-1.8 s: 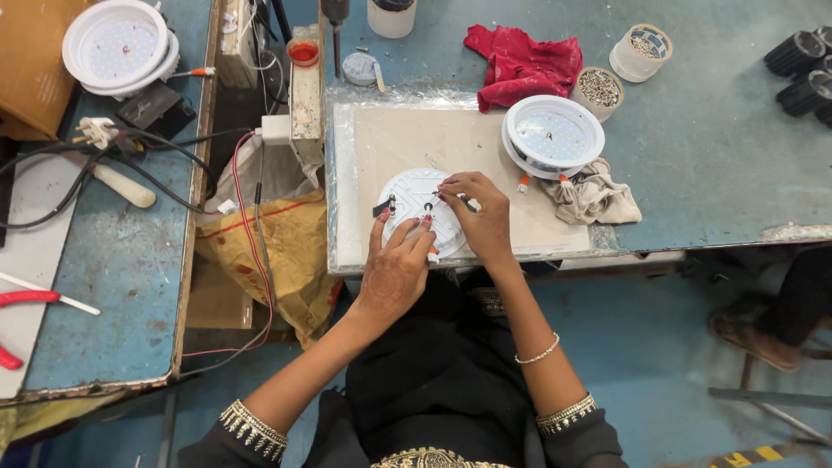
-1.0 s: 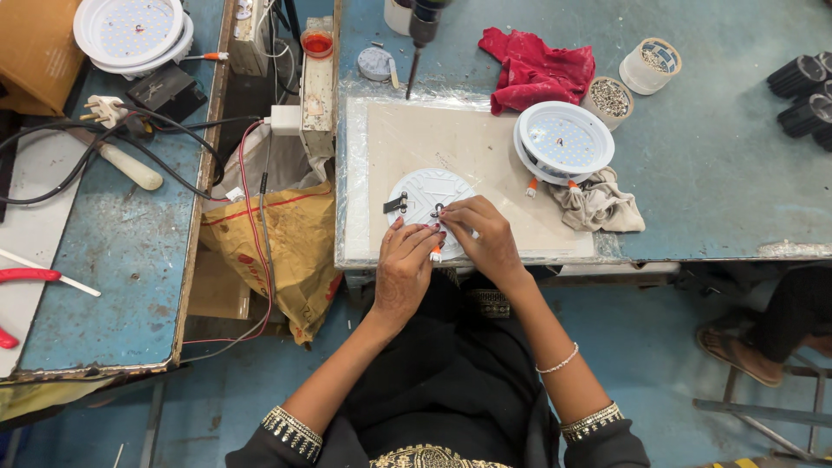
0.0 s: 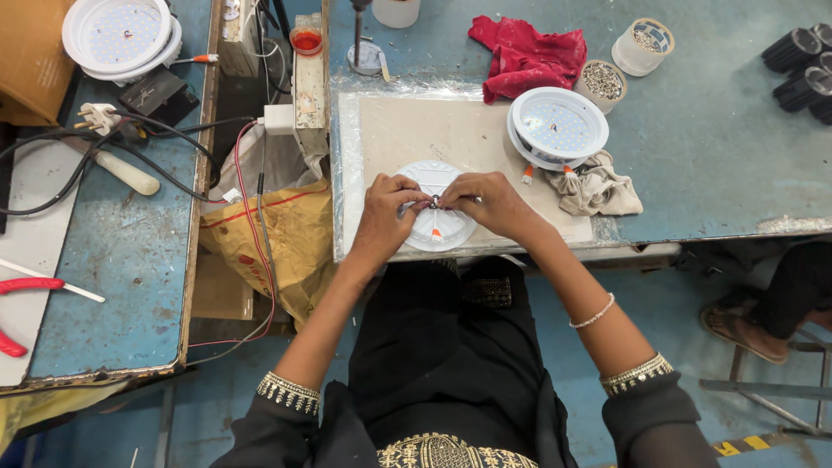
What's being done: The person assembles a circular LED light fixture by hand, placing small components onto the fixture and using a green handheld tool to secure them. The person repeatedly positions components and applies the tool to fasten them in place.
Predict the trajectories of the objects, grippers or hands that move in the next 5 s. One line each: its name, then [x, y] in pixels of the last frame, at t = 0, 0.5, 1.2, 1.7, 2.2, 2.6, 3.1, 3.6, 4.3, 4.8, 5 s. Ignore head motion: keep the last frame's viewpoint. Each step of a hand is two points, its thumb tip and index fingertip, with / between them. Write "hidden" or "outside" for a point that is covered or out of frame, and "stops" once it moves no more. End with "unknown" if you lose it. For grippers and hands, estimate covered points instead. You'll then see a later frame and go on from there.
green electric screwdriver: [360, 7] [360, 7] [360, 7] [360, 7] [373, 62] [458, 58] [492, 60] [485, 58] [485, 68] [483, 71] [482, 76]
left hand: [424, 207]/[427, 199] [427, 208]/[429, 201] [445, 217]/[441, 210] [444, 218]/[440, 213] [434, 214]/[433, 208] stops
right hand: [451, 206]/[444, 203] [447, 209]/[442, 205] [463, 213]/[452, 202] outside outside [578, 39]/[499, 54] [570, 72]/[509, 65] [575, 83]/[512, 72] [569, 80]/[505, 72] [565, 87]/[499, 74] [564, 98]/[496, 82]

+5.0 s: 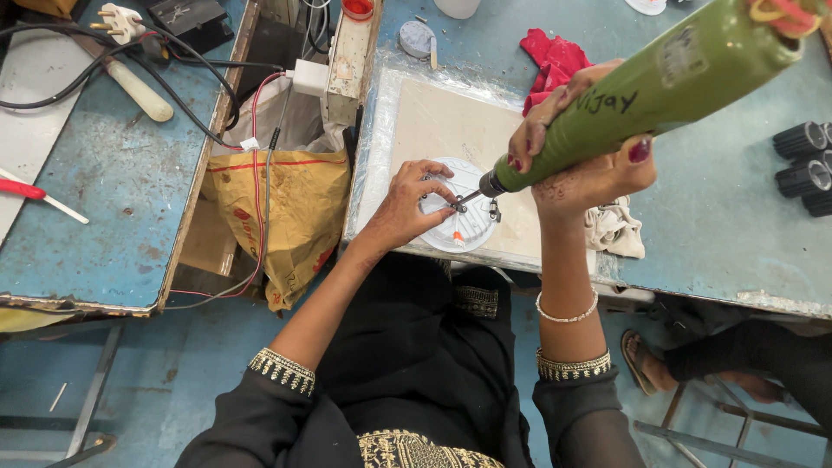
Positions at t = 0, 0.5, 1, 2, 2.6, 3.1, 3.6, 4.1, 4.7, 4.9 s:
green electric screwdriver: [633, 99] [664, 120] [713, 174] [602, 103] [602, 124] [581, 112] [567, 117] [587, 114] [570, 115] [569, 111]
left hand: [450, 216]/[450, 206] [436, 183]/[450, 160] stops
right hand: [648, 139]/[576, 103] [647, 135]/[568, 105] [681, 139]/[598, 106] [533, 129]/[573, 116] [558, 112]/[586, 100] [562, 115]/[591, 94] [553, 151]/[582, 130] [692, 167]/[604, 117] [697, 165]/[584, 124] [692, 160]/[585, 124]

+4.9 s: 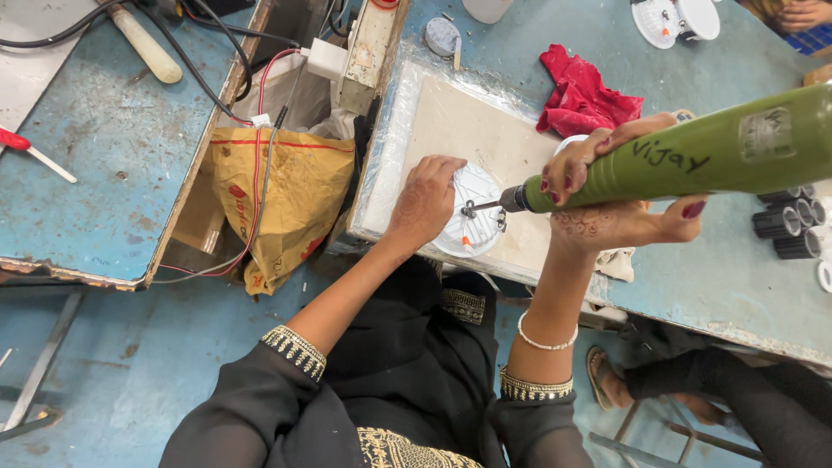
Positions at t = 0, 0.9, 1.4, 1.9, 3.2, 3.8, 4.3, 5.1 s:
round white LED light fixture: [463, 209] [460, 211] [463, 209] [462, 210] [479, 225] [495, 253] [471, 252] [515, 230]
green electric screwdriver: [676, 156] [662, 141] [650, 134] [655, 145] [692, 193] [773, 201] [815, 230] [819, 77]
small black cable clamp: [468, 209] [468, 209] [468, 209] [468, 209] [468, 209] [468, 221] [469, 230] hidden
left hand: [448, 186]/[462, 163] [447, 186]/[460, 168] [447, 186]/[459, 166] [447, 187]/[459, 169] [433, 195]/[451, 171] [469, 201]/[470, 189] [433, 213]/[456, 190] [478, 222]/[470, 167]
right hand: [723, 207]/[619, 154] [733, 212]/[630, 139] [745, 198]/[620, 149] [746, 213]/[622, 157] [701, 147]/[610, 118] outside/[722, 110] outside/[724, 114] [536, 224]/[532, 188]

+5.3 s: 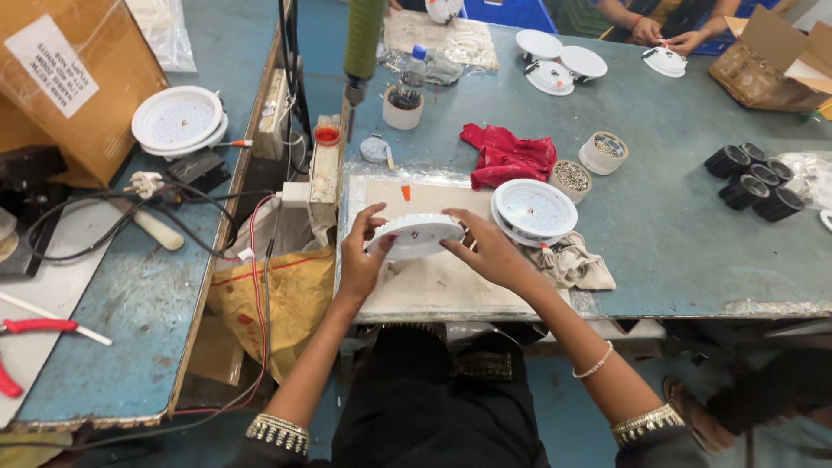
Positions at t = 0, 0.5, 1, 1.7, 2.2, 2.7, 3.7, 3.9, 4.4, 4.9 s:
round white LED light fixture: [416, 237] [481, 119] [448, 86] stops
round white LED light fixture: [536, 208] [536, 208] [536, 208] [535, 201] [436, 237] [432, 264] [427, 271] stops
green electric screwdriver: [364, 36] [364, 36] [364, 36] [364, 36] [364, 36] [409, 69] [462, 110] [470, 116] stops
left hand: [394, 233]/[381, 206] [358, 215]/[368, 202] [366, 213]/[374, 206] [370, 221]/[372, 214] [371, 224]/[375, 225] [430, 275]/[399, 219] [419, 293]/[414, 229] stops
right hand: [446, 245]/[446, 216] [512, 120]/[513, 132] [483, 101]/[480, 106] [562, 183]/[568, 176] [416, 250]/[399, 235] [441, 34]/[445, 29] [517, 116]/[454, 116] [521, 138]/[463, 138] [522, 146]/[466, 149] [526, 147]/[466, 146]

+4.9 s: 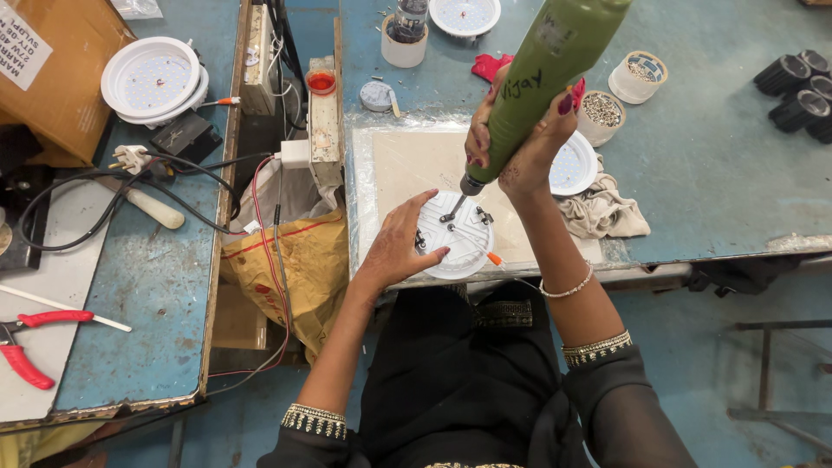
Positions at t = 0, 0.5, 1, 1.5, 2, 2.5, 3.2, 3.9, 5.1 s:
green electric screwdriver: [536, 81] [540, 84] [547, 96] [531, 87] [534, 85] [518, 88] [524, 94] [509, 90] [439, 53]
small black cable clamp: [447, 217] [447, 217] [447, 217] [447, 217] [447, 217] [447, 217] [447, 217] [438, 223] [423, 209]
right hand: [578, 95]/[497, 95] [583, 94]/[497, 103] [586, 117]/[498, 117] [568, 106]/[489, 108] [584, 99]/[498, 106] [563, 103]/[483, 106] [566, 113]/[481, 118] [555, 96]/[475, 102] [492, 228]/[479, 203]

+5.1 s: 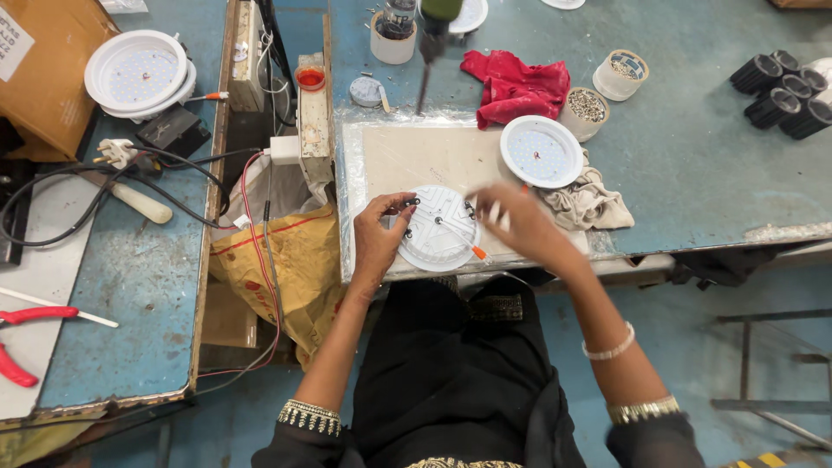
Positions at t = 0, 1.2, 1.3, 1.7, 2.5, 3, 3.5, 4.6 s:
small black cable clamp: [412, 202] [411, 205] [411, 204] [411, 204] [400, 183] [398, 195] hidden [417, 181]
left hand: [413, 209]/[411, 194] [414, 212]/[412, 197] [414, 213]/[411, 197] [413, 212]/[411, 198] [404, 191]/[402, 180] [406, 198]/[399, 193] [402, 204]/[398, 194] [414, 189]/[417, 176]
right hand: [479, 219]/[467, 194] [444, 223]/[442, 214] [443, 223]/[442, 214] [437, 225]/[435, 216] [446, 234]/[445, 215] [454, 253]/[478, 228] [444, 221]/[438, 204] [440, 217]/[443, 216]

